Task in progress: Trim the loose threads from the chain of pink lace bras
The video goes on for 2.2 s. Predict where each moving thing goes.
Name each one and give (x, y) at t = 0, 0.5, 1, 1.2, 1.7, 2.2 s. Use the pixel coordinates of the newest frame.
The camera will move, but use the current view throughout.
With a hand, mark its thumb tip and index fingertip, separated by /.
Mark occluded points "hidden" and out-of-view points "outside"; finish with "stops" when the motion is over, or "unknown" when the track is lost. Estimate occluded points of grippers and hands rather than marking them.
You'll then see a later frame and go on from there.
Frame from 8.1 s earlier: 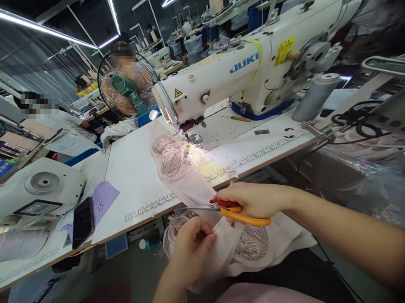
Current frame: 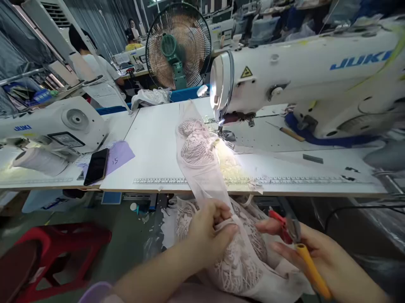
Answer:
red and orange handled scissors: (299, 246) (268, 221) (267, 223) (266, 223) (261, 220) (256, 227)
pink lace bra: (239, 257) (243, 266) (242, 265) (241, 265) (239, 266) (234, 253)
left hand: (234, 228)/(228, 213) (243, 237)/(236, 221) (234, 227)/(237, 228) (233, 227)/(235, 229) (233, 228)/(235, 231) (216, 211)/(214, 215)
right hand: (267, 243)/(262, 231) (241, 225)/(249, 226) (241, 219)/(241, 220) (239, 219)/(239, 218) (234, 218)/(240, 224) (238, 232)/(239, 227)

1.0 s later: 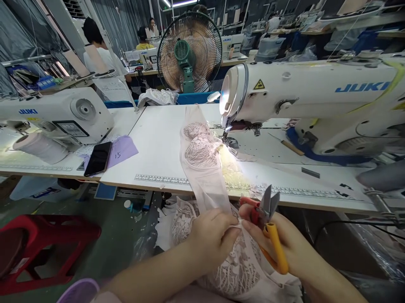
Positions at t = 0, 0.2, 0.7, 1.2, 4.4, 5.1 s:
red and orange handled scissors: (268, 227) (267, 226) (263, 223) (257, 231) hidden (258, 213)
pink lace bra: (242, 265) (241, 265) (238, 266) (234, 253) (227, 248) (229, 255)
left hand: (235, 229)/(238, 230) (234, 228)/(236, 230) (234, 229)/(236, 233) (219, 212)/(216, 216) (220, 212)/(216, 215) (241, 227)/(232, 231)
right hand: (243, 222)/(243, 223) (242, 221)/(241, 220) (237, 220)/(242, 226) (239, 233)/(240, 229) unknown

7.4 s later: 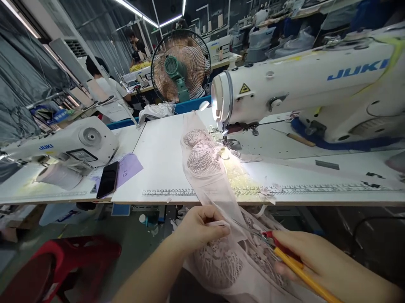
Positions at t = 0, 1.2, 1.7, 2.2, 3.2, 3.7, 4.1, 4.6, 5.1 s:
red and orange handled scissors: (276, 249) (263, 237) (245, 229) (244, 231) (270, 241) (272, 243) (275, 246) (274, 252) (274, 254)
pink lace bra: (239, 263) (240, 261) (243, 265) (241, 266) (243, 266) (243, 265) (245, 266) (248, 269) (249, 268)
left hand: (233, 232)/(223, 231) (233, 227)/(222, 227) (234, 227)/(228, 230) (230, 228)/(226, 230) (227, 229)/(229, 229) (230, 231)/(232, 231) (232, 233)/(234, 234) (236, 241)/(237, 241) (238, 239)/(236, 240)
right hand: (268, 260)/(291, 265) (255, 248)/(280, 251) (225, 233)/(241, 239) (227, 233)/(241, 239) (261, 252)/(280, 252) (269, 245)/(279, 249) (274, 249)/(281, 250) (272, 261)/(288, 262) (269, 267)/(284, 264)

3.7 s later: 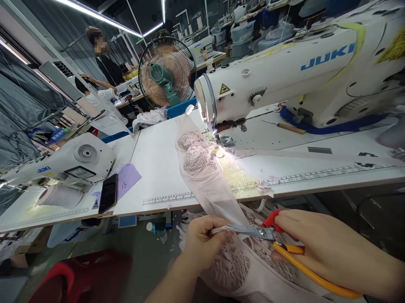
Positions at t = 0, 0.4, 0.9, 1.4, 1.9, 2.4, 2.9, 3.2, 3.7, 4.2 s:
red and orange handled scissors: (275, 238) (278, 242) (277, 248) (278, 249) (280, 252) (280, 253) (278, 248) stops
left hand: (231, 232)/(233, 231) (232, 234)/(235, 234) (237, 242)/(238, 242) (238, 239)/(238, 241) (242, 241)/(239, 245) (241, 242)/(239, 246) (239, 239)/(235, 238) (244, 245)/(237, 238) (242, 241)/(237, 240) (241, 241)/(236, 242)
right hand: (272, 241)/(283, 243) (277, 245)/(285, 245) (275, 257)/(292, 256) (274, 264)/(289, 259) (274, 265)/(300, 269) (273, 264)/(301, 273) (276, 262)/(293, 259) (270, 264)/(286, 256) (270, 264)/(297, 264) (274, 266)/(297, 270)

